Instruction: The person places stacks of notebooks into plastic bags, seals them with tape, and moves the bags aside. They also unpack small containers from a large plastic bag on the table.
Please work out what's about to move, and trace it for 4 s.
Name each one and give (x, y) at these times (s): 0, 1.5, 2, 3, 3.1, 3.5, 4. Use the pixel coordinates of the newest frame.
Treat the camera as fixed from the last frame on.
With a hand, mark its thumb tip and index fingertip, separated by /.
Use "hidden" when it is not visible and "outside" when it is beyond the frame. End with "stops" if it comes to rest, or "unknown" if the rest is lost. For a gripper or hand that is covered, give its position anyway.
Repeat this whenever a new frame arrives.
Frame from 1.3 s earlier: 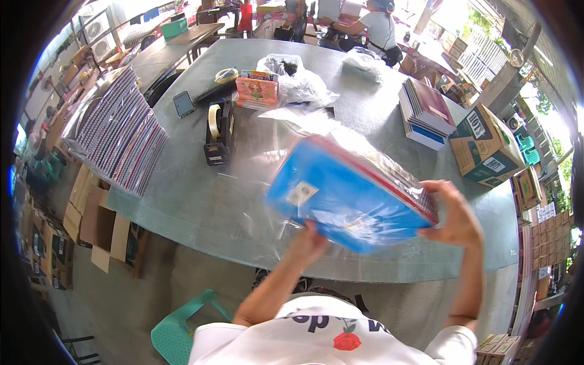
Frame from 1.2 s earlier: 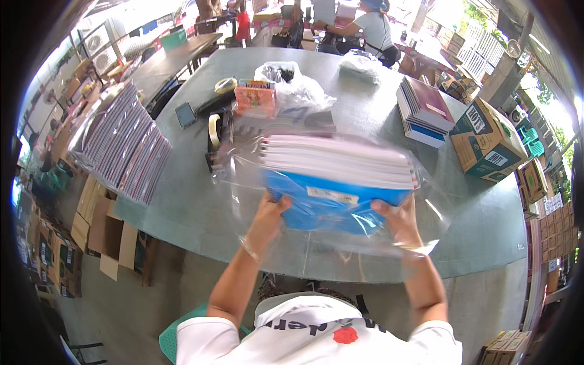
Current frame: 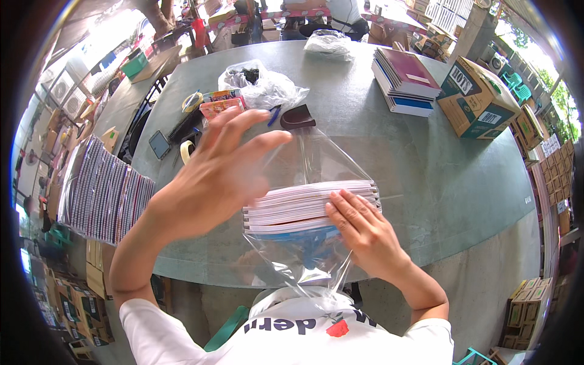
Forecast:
plastic-wrapped notebook bundle: (308, 212) (303, 202) (313, 228) (306, 218) (303, 217) (306, 200) (307, 213)
left hand: (261, 210)/(260, 202) (298, 198)/(282, 214) (303, 183)/(281, 201) (290, 211)/(273, 195) (276, 207)/(256, 190) (274, 186)/(264, 178) (280, 214)/(291, 194)
right hand: (345, 234)/(330, 207) (335, 220)/(308, 207) (330, 222)/(303, 212) (332, 215)/(341, 201) (340, 205)/(345, 195) (335, 181)/(342, 170) (347, 202)/(338, 190)

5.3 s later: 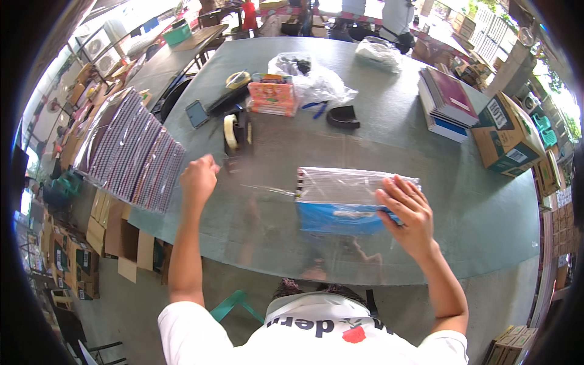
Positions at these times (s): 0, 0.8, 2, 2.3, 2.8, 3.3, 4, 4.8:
plastic-wrapped notebook bundle: (351, 199) (349, 250) (93, 127) (98, 119) stops
stack of blue and maroon spiral notebooks: (449, 96) (449, 96) (449, 96) (449, 96) (457, 100) (459, 134) (348, 212) (342, 201)
left hand: (214, 166)/(209, 169) (238, 253)/(259, 261) (146, 265)/(145, 258) (218, 229)/(218, 223) (305, 209)/(300, 201) (451, 160)/(470, 139) (299, 251)/(301, 207) (316, 238)/(308, 217)
right hand: (383, 211)/(380, 192) (430, 252)/(425, 234) (122, 89)/(143, 106) (382, 94)/(384, 107) (452, 104)/(441, 113) (486, 159)/(468, 162) (368, 245)/(397, 207) (360, 222)/(364, 234)

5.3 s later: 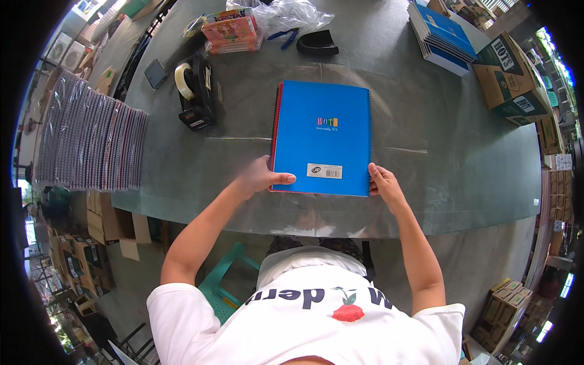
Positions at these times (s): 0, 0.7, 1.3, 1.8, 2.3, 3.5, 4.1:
clear plastic wrapping sheet: (318, 146) (354, 150) (362, 146) (349, 147) (327, 140) (286, 148) (294, 143)
left hand: (296, 180)/(281, 163) (406, 228)/(403, 217) (403, 226)/(395, 225) (299, 103)/(284, 86) (311, 77)/(296, 58) (244, 97)/(243, 98) (235, 156)/(236, 162)
right hand: (368, 165)/(362, 178) (414, 210)/(418, 205) (420, 184)/(415, 198) (379, 145)/(386, 153) (326, 178)/(319, 164) (330, 146)/(331, 123) (331, 169)/(317, 117)

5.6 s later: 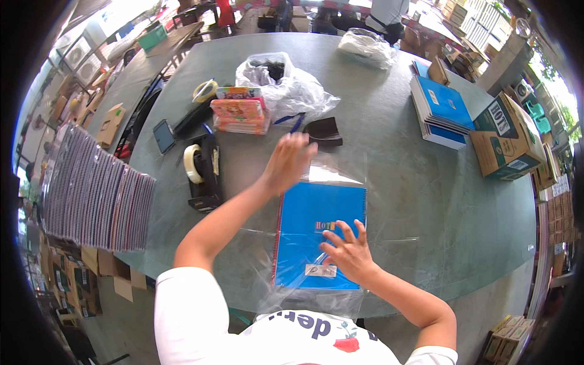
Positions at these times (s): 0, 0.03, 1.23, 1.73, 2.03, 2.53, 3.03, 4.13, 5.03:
stack of blue and maroon spiral notebooks: (320, 235) (320, 235) (320, 235) (320, 235) (320, 234) (330, 274) (342, 281) (341, 289) (320, 276)
clear plastic wrapping sheet: (318, 233) (317, 233) (316, 238) (312, 240) (318, 235) (330, 261) (346, 268) (345, 262) (319, 271)
left hand: (306, 172)/(314, 159) (299, 185)/(308, 171) (299, 206)/(298, 219) (320, 231)/(307, 227) (289, 204)/(279, 200) (263, 285)/(286, 223) (307, 293)/(322, 272) (327, 277)/(319, 241) (291, 276)/(306, 269)
right hand: (325, 263)/(328, 251) (326, 262)/(329, 250) (321, 247)/(333, 193) (329, 208)/(350, 169) (345, 213)/(369, 199) (372, 309)/(373, 254) (370, 286)/(399, 269) (340, 309)/(346, 282) (328, 284)/(324, 244)

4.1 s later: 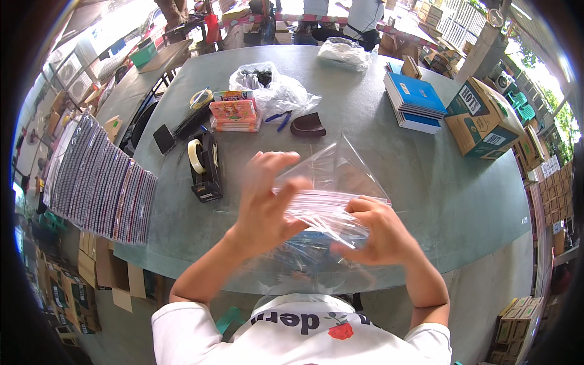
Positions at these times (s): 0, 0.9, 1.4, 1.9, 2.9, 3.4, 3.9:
stack of blue and maroon spiral notebooks: (328, 219) (310, 219) (300, 219) (310, 220) (334, 231) (325, 229) (327, 219)
clear plastic wrapping sheet: (330, 205) (310, 224) (305, 225) (314, 223) (330, 222) (321, 224) (330, 216)
left hand: (316, 222)/(304, 181) (286, 237)/(298, 224) (201, 173)/(200, 181) (292, 252)/(298, 261) (271, 229)/(268, 193) (332, 291)/(339, 249) (284, 272)/(326, 218)
right hand: (334, 253)/(336, 229) (321, 238)/(310, 193) (341, 233)/(319, 193) (339, 229)/(314, 190) (372, 219)/(373, 175) (371, 248)/(386, 220) (355, 245)/(344, 218)

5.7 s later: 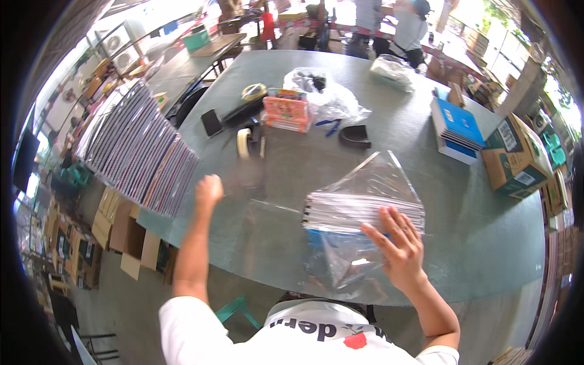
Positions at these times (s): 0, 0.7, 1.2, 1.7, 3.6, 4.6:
stack of blue and maroon spiral notebooks: (360, 221) (366, 225) (366, 224) (366, 221) (354, 221) (332, 271)
clear plastic wrapping sheet: (360, 221) (366, 225) (366, 222) (367, 206) (354, 221) (332, 271)
left hand: (225, 189)/(221, 187) (337, 208)/(330, 188) (344, 230)/(341, 212) (336, 220)/(337, 190) (231, 179)/(228, 185) (307, 306)/(296, 261)
right hand: (384, 244)/(363, 227) (424, 216)/(421, 182) (394, 241)/(399, 222) (398, 215)/(405, 209) (379, 235)/(367, 200) (374, 274)/(361, 275)

